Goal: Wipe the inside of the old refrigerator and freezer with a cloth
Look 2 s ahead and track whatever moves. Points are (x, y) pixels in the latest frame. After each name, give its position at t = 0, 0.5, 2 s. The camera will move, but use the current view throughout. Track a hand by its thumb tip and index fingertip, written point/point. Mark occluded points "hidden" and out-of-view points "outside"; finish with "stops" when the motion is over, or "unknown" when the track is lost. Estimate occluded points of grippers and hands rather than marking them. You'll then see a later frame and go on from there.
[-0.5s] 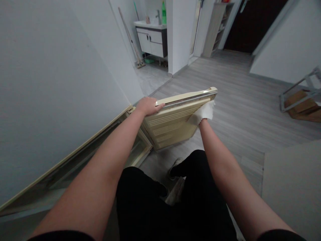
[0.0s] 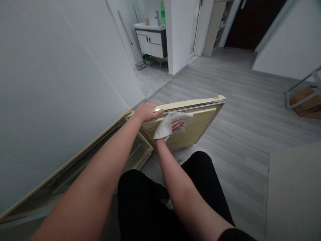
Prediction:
white cloth: (171, 125) (167, 127) (171, 137)
right hand: (167, 120)/(172, 115) (160, 126)/(172, 125) (175, 129)/(182, 132)

